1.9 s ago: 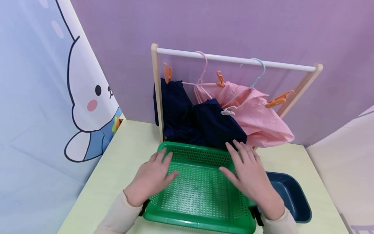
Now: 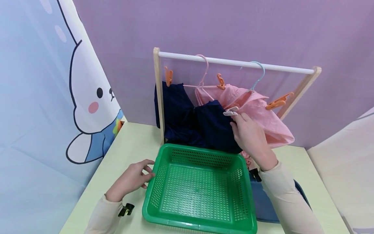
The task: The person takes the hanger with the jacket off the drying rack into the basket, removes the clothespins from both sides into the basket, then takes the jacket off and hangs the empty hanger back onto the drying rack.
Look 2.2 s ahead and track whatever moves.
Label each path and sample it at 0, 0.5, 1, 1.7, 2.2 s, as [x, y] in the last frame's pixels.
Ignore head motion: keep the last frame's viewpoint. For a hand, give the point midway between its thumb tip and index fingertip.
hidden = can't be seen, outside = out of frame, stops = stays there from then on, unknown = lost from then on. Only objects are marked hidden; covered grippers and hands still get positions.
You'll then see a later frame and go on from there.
navy blue jacket: [199, 124] [200, 123] [205, 121] [214, 127] [220, 134]
pink hanger: [200, 87] [204, 87] [216, 82] [237, 94] [241, 107]
white clothespin: [231, 112] [235, 109] [250, 109] [274, 118] [283, 131]
orange clothespin: [169, 77] [170, 76] [176, 72] [188, 81] [182, 96]
right hand: [231, 121] [236, 120] [248, 120] [270, 128] [276, 138]

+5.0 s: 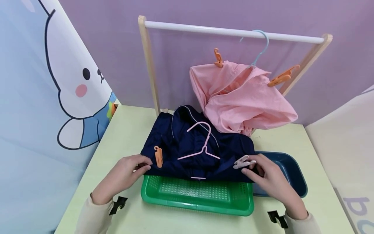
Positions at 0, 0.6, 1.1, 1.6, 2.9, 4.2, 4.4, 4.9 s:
navy blue jacket: [198, 148] [198, 147] [199, 148] [200, 147] [200, 148] [190, 145] [212, 147] [207, 148]
white clothespin: [242, 162] [241, 161] [247, 157] [269, 152] [262, 168] stops
right hand: [244, 168] [246, 163] [253, 159] [274, 155] [274, 158] [186, 159] [167, 157] [157, 152]

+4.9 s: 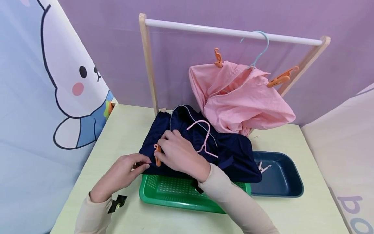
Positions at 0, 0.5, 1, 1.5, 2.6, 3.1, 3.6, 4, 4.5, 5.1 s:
navy blue jacket: [206, 148] [206, 148] [206, 148] [177, 138] [199, 149] [199, 149] [198, 149] [198, 149] [196, 148] [193, 149]
orange clothespin: [157, 155] [157, 156] [156, 155] [178, 154] [273, 158] [267, 165] stops
left hand: [149, 166] [149, 166] [149, 166] [149, 167] [148, 168] [148, 168] [148, 169] [148, 169] [163, 164] [176, 157]
right hand: [156, 152] [156, 151] [155, 152] [176, 158] [272, 159] [273, 160] [242, 169] [238, 172] [234, 170] [233, 171]

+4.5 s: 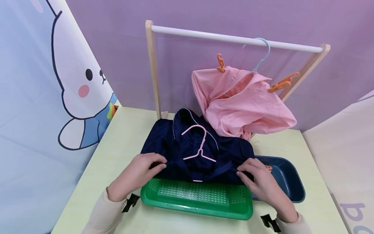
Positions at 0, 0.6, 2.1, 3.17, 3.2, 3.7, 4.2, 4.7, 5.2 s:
pink hanger: [200, 153] [199, 152] [178, 145] [201, 154] [203, 155] [239, 155] [248, 157] [289, 149] [267, 118]
left hand: [165, 166] [178, 159] [157, 152] [178, 158] [180, 159] [207, 161] [209, 165] [178, 166] [147, 173]
right hand: [235, 173] [234, 174] [244, 168] [214, 161] [213, 161] [233, 161] [251, 161] [294, 154] [268, 121]

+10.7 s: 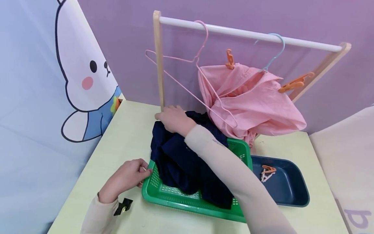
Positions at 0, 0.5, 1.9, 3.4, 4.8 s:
navy blue jacket: [188, 162] [187, 162] [209, 160] [207, 162] [202, 164]
right hand: [159, 121] [162, 123] [239, 173] [198, 123] [202, 138]

